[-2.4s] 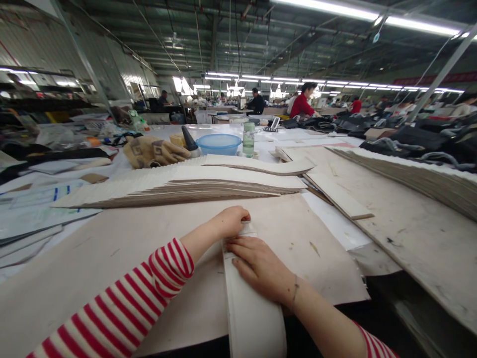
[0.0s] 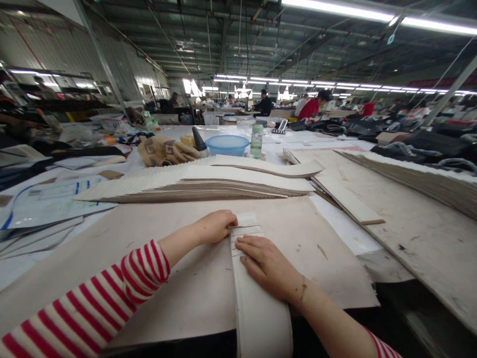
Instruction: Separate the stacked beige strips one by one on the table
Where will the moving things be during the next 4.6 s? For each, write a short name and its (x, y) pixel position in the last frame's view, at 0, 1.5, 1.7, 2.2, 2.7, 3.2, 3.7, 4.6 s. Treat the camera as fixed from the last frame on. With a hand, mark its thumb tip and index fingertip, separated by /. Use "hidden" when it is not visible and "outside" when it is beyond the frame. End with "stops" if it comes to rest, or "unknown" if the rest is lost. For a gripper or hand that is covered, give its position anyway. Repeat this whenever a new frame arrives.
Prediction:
left hand: (230, 229)/(236, 228) (242, 202)/(247, 201) (240, 206)/(245, 206) (244, 216)/(244, 216) (246, 220)/(253, 218) (249, 219)/(254, 221) (249, 222)/(252, 226) (231, 222)/(239, 220)

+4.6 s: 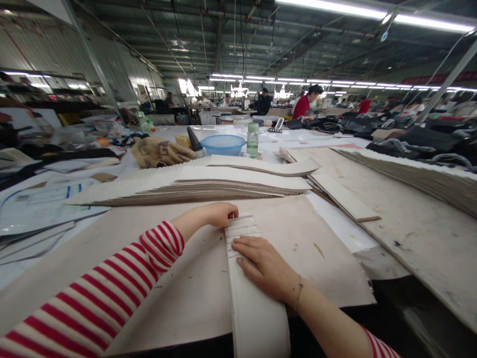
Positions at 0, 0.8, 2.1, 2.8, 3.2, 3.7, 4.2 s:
left hand: (227, 224)/(236, 221) (226, 217)/(234, 221) (234, 222)/(241, 221) (239, 220)/(244, 222) (240, 220)/(250, 220) (244, 228)/(252, 228) (223, 213)/(234, 211)

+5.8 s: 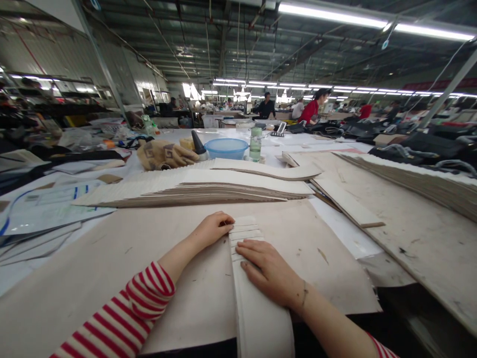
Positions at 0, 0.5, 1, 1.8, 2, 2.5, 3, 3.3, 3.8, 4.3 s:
left hand: (232, 226)/(235, 225) (231, 227)/(233, 233) (232, 221)/(234, 226) (235, 221)/(237, 225) (234, 217)/(237, 222) (234, 226)/(240, 228) (235, 234)/(241, 232) (238, 234)/(243, 233) (240, 213)/(243, 214) (245, 220)/(249, 218)

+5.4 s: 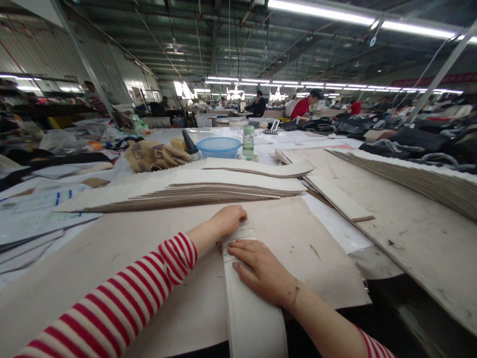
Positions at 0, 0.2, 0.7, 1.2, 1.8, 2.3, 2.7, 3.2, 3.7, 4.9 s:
left hand: (239, 220)/(245, 222) (240, 222)/(244, 226) (225, 221)/(236, 219) (222, 223)/(233, 220) (225, 222)/(231, 224) (220, 219)/(229, 223) (219, 225)/(228, 227) (227, 220)/(233, 219) (240, 223)/(239, 227) (232, 207)/(232, 220)

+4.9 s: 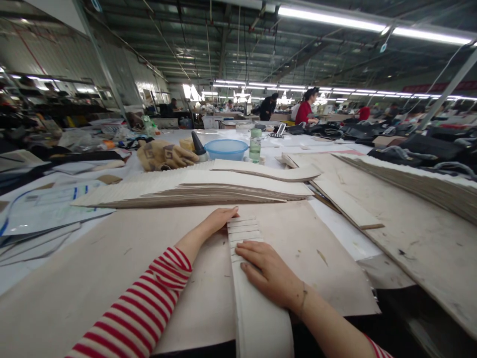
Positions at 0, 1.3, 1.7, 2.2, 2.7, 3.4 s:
left hand: (240, 209)/(239, 221) (236, 226)/(242, 227) (253, 273)/(253, 241) (253, 276)/(256, 241) stops
right hand: (244, 267)/(234, 252) (248, 266)/(237, 250) (263, 253)/(268, 223) (270, 231)/(262, 232) (272, 222)/(267, 233) (278, 216)/(261, 226)

